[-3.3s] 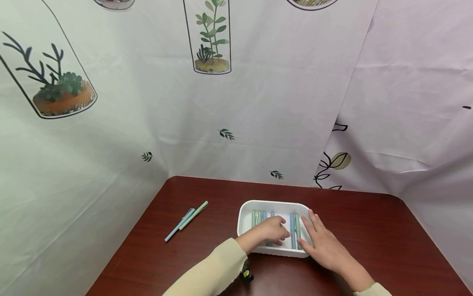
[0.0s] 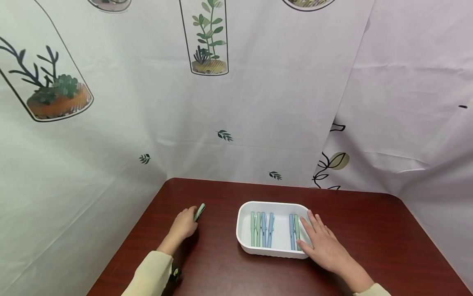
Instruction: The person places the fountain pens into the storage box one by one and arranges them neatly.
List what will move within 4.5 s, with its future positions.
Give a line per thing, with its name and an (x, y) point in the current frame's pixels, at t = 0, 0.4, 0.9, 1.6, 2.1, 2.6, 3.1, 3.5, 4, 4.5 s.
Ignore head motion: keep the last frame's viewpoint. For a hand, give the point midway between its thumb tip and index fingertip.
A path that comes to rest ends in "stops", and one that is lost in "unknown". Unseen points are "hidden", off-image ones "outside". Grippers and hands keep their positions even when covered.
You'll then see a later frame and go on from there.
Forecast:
light green fountain pen: (195, 218) (197, 220) (199, 219) (207, 215) (213, 213) (219, 212) (227, 214) (235, 216) (246, 216) (257, 220)
left hand: (191, 218) (190, 225) (193, 224) (202, 217) (209, 214) (216, 214) (223, 216) (231, 218) (242, 220) (255, 224)

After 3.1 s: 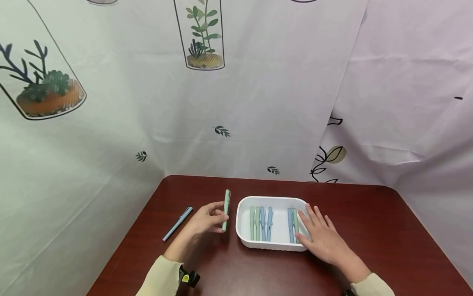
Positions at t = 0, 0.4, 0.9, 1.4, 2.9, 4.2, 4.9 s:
light green fountain pen: (225, 210) (234, 212) (244, 212) (256, 215) (280, 224) stops
left hand: (222, 212) (230, 214) (241, 215) (254, 219) (280, 227) (285, 228) (286, 231)

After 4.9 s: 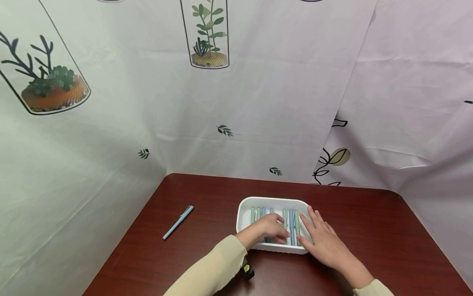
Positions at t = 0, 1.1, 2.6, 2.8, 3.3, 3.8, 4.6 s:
left hand: (287, 233) (258, 225) (189, 214) (183, 215) (176, 219) (173, 224) (174, 227)

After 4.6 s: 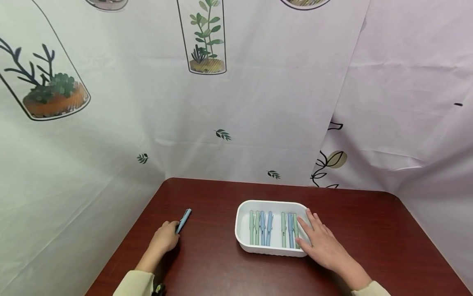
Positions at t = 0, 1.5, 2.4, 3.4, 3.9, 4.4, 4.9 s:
light blue fountain pen: (180, 228) (188, 219) (203, 217) (228, 217) (238, 217) (247, 217) (256, 217)
left hand: (173, 232) (182, 227) (200, 226) (224, 223) (235, 223) (244, 222) (254, 222)

